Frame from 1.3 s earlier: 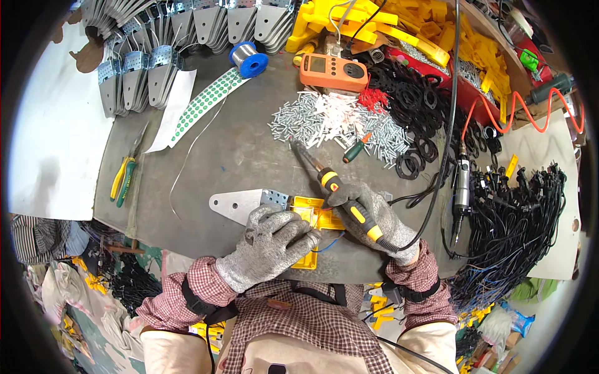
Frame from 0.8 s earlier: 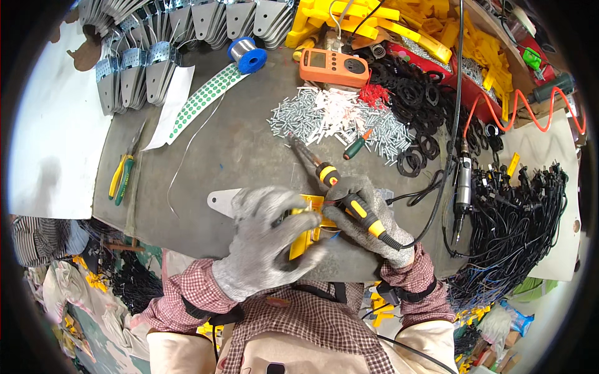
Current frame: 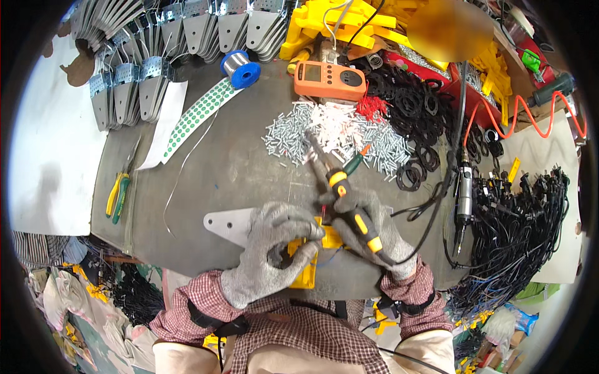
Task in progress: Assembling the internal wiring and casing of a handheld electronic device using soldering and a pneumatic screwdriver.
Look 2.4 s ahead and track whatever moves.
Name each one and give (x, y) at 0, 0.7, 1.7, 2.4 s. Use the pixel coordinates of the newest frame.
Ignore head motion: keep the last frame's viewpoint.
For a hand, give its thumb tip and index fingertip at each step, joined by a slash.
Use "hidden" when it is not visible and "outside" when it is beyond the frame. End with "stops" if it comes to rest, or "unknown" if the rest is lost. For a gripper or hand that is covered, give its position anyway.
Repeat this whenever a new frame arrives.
black and yellow soldering iron: (344, 194) (360, 220) (361, 227) (326, 204)
left hand: (309, 244)/(315, 236) (297, 276)/(306, 260) (308, 281)/(313, 264) (308, 247)/(308, 238)
right hand: (337, 222)/(336, 210) (337, 244)/(335, 215) (344, 232)/(342, 237) (327, 231)/(318, 217)

